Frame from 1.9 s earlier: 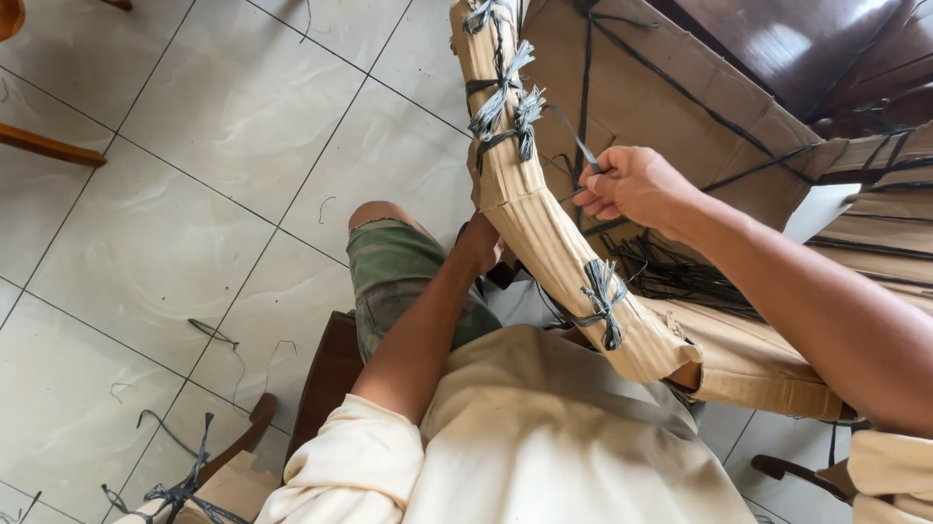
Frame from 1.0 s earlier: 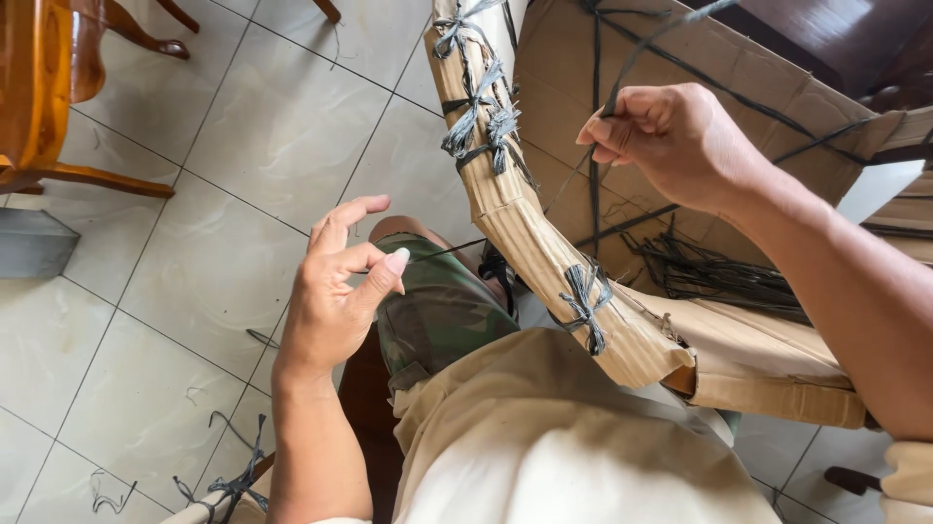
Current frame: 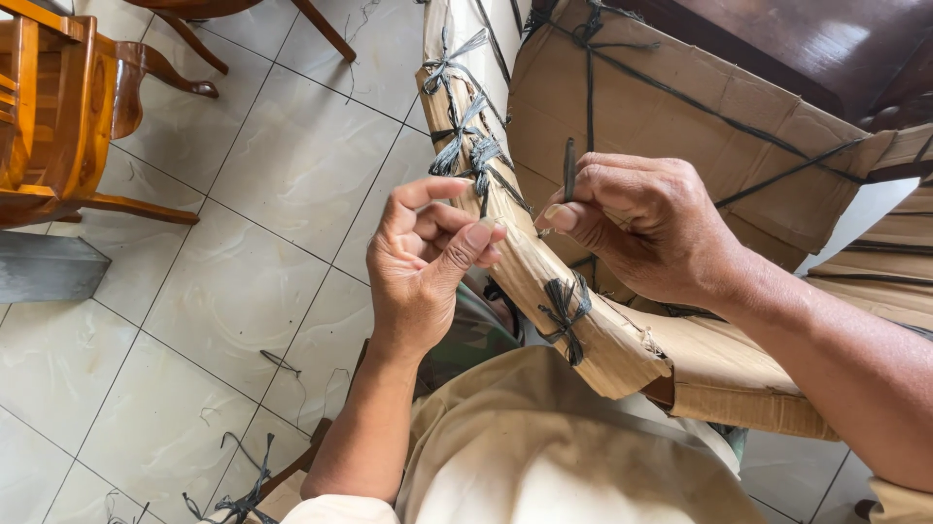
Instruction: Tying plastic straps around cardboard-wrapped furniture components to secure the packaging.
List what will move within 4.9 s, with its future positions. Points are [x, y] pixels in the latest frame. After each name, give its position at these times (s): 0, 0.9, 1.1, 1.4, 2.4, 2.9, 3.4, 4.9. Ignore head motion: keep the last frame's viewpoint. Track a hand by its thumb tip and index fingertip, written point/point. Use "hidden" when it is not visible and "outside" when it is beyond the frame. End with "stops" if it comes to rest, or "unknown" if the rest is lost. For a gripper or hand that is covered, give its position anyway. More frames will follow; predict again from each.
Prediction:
dark grey plastic strap: [539, 234] [519, 224] [530, 214] [513, 230] [526, 239] [500, 229] [505, 251] [505, 250]
left hand: [484, 228]/[467, 188] [557, 160]/[533, 114] [551, 157]/[527, 110] [492, 182]/[483, 165] [523, 250]/[520, 238] [495, 219]/[494, 237] [478, 231]/[465, 234] [431, 277]/[433, 303]
right hand: [551, 218]/[580, 220] [520, 232]/[510, 232] [518, 229]/[512, 234] [528, 216]/[530, 224] [532, 231]/[512, 222] [521, 255]/[508, 217] [518, 241]/[527, 236] [526, 234]/[536, 229]

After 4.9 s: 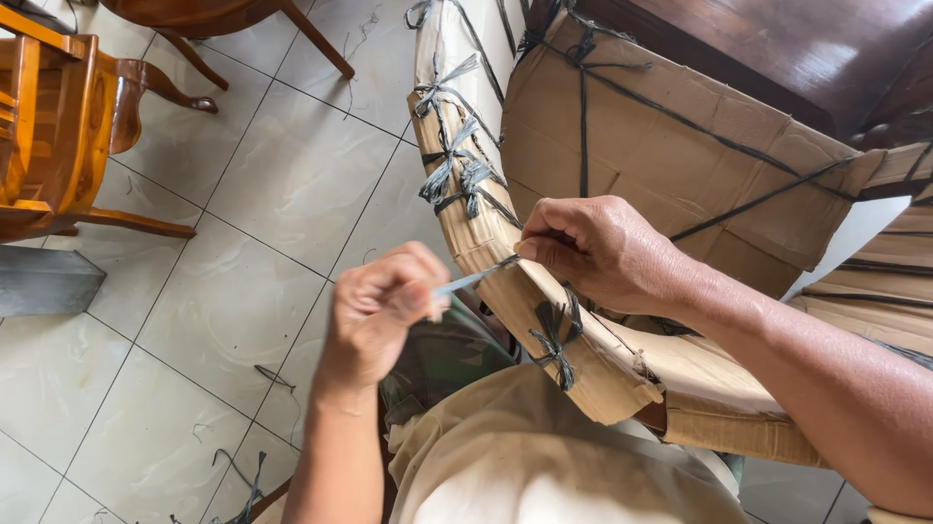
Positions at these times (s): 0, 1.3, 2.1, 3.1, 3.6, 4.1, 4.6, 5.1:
dark grey plastic strap: [500, 265] [500, 256] [520, 253] [497, 257] [493, 247] [491, 240] [485, 233] [484, 217]
left hand: [428, 292]/[430, 317] [466, 290]/[462, 262] [495, 261]/[497, 252] [469, 249]/[459, 250] [475, 249]/[462, 235] [481, 248]/[484, 247] [457, 254]/[440, 258] [439, 278]/[407, 244]
right hand: [521, 250]/[531, 245] [530, 234]/[542, 231] [545, 239]/[553, 233] [519, 286]/[522, 278] [522, 272]/[529, 267] [503, 239]/[485, 220] [522, 222]/[525, 211] [557, 184]/[551, 159]

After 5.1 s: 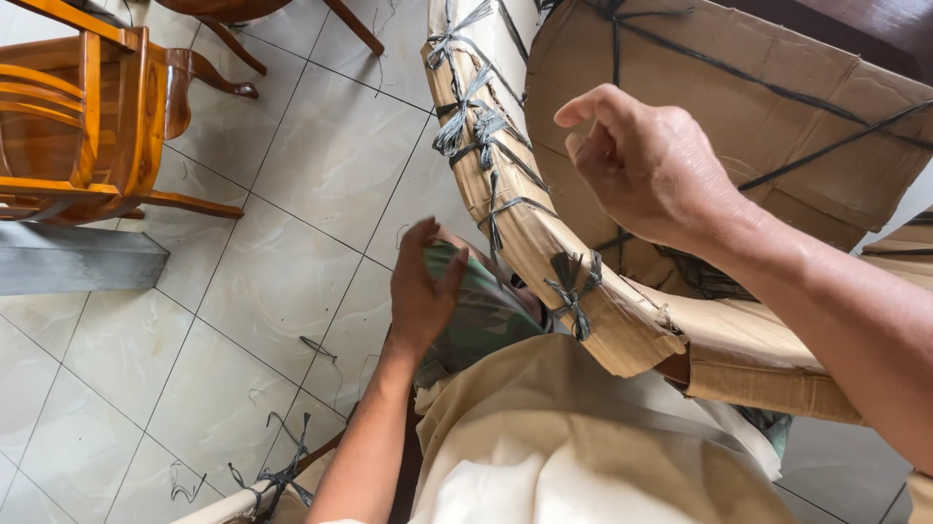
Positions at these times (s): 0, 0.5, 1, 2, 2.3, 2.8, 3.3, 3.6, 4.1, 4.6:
dark grey plastic strap: hidden hidden hidden hidden outside outside outside outside outside [855, 58]
left hand: [459, 254]/[425, 221] [478, 272]/[457, 247] [483, 267]/[467, 249] [469, 265]/[447, 227] [469, 261]/[450, 223] [466, 255]/[449, 226] [452, 243]/[439, 223] [445, 234]/[435, 219] [518, 180]/[459, 96] [824, 51]/[816, 100]
right hand: [575, 148]/[569, 122] [571, 186]/[575, 183] [571, 204]/[574, 201] unknown

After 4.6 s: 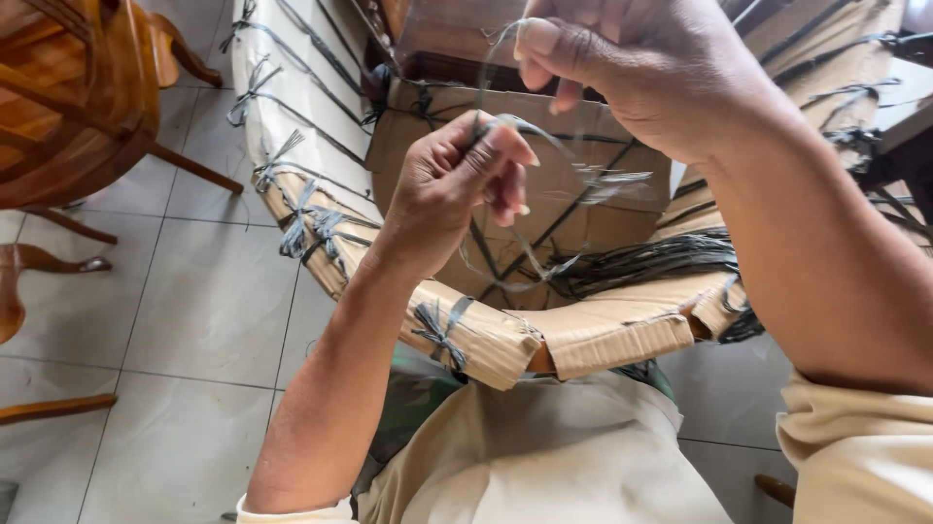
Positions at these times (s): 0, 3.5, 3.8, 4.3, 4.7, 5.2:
dark grey plastic strap: [532, 131] [584, 221] [577, 257] [567, 278] [575, 281] [564, 276]
left hand: [506, 135]/[528, 161] [564, 215]/[558, 208] [575, 247]/[577, 248] [567, 280]/[569, 280] [571, 280]/[574, 281] [558, 266]/[542, 254]

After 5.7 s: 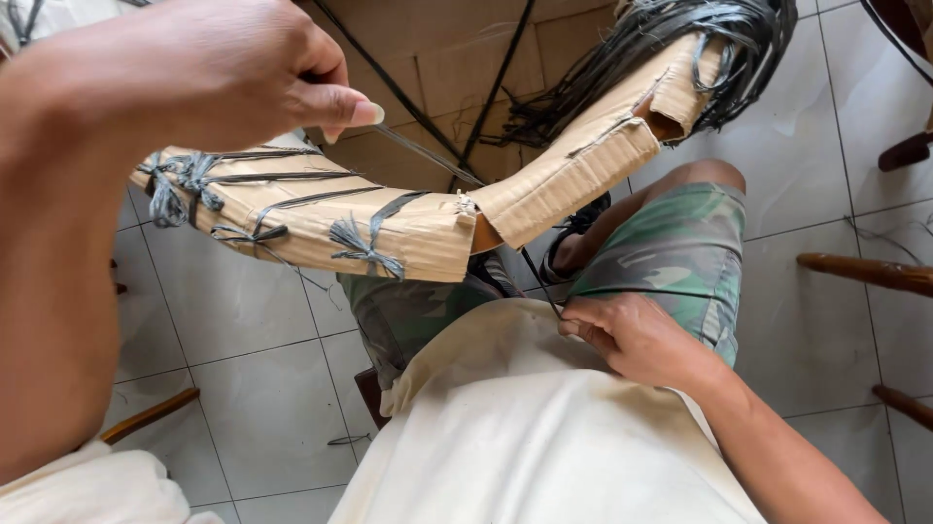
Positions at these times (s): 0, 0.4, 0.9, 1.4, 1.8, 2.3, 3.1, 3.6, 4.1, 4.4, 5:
dark grey plastic strap: [464, 175] [495, 261] [492, 282] [523, 287] [503, 278] [497, 269] [481, 242] [469, 247] [458, 244] [475, 234] [464, 243]
left hand: [367, 112]/[330, 114] [377, 280]/[358, 299] [463, 268]/[492, 258] [503, 305]/[502, 291] [490, 286]/[490, 267] [477, 248]/[475, 242] [481, 221]/[457, 218] [484, 192]/[457, 213] [455, 188]/[437, 161] [489, 323]/[459, 259] [447, 268]/[432, 259]
right hand: [583, 331]/[572, 326] [551, 323]/[553, 310] [535, 362]/[532, 350] [580, 269]/[574, 243] [531, 281]/[536, 271] [590, 314]/[585, 315] [489, 245]/[501, 197] [478, 248]/[475, 229] [486, 264]/[483, 259] [501, 252]/[491, 254] [492, 267]/[493, 265]

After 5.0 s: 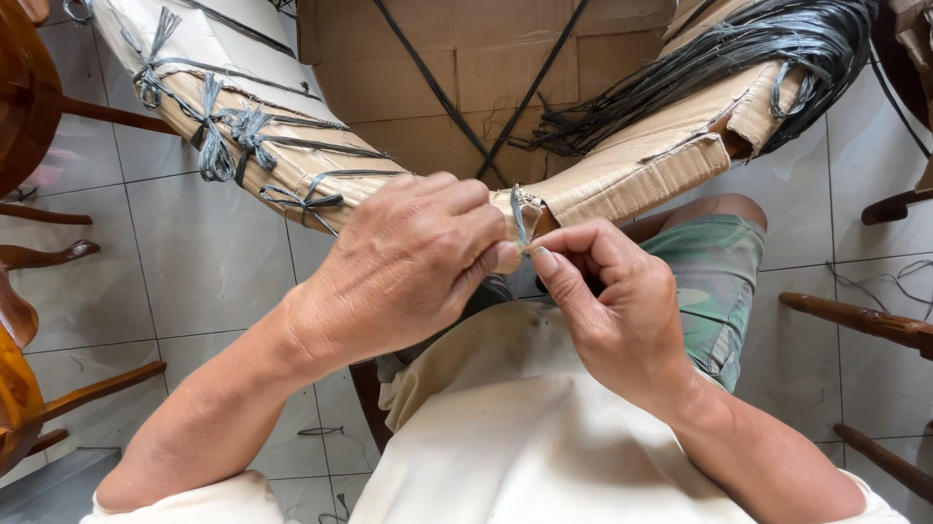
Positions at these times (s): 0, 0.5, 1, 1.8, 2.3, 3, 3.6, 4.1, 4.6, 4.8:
dark grey plastic strap: [522, 230] [527, 247] [556, 264] [529, 214] [528, 199] [523, 207] [535, 220] [537, 211] stops
left hand: [509, 251]/[493, 240] [513, 215]/[499, 222] [547, 273]/[546, 251] [536, 247]/[523, 239] [536, 217]/[514, 180] [521, 243]/[496, 188] [518, 236]/[524, 206] [524, 261]/[524, 223] [502, 265]/[517, 231] [512, 258]/[517, 231]
right hand: [543, 258]/[541, 257] [570, 282]/[568, 284] [653, 326]/[643, 330] [550, 239]/[552, 215] [537, 239]/[554, 226] [554, 227]/[547, 209] [548, 231]/[551, 223] [551, 231]/[551, 228] [550, 231]/[556, 232] [547, 235]/[555, 235]

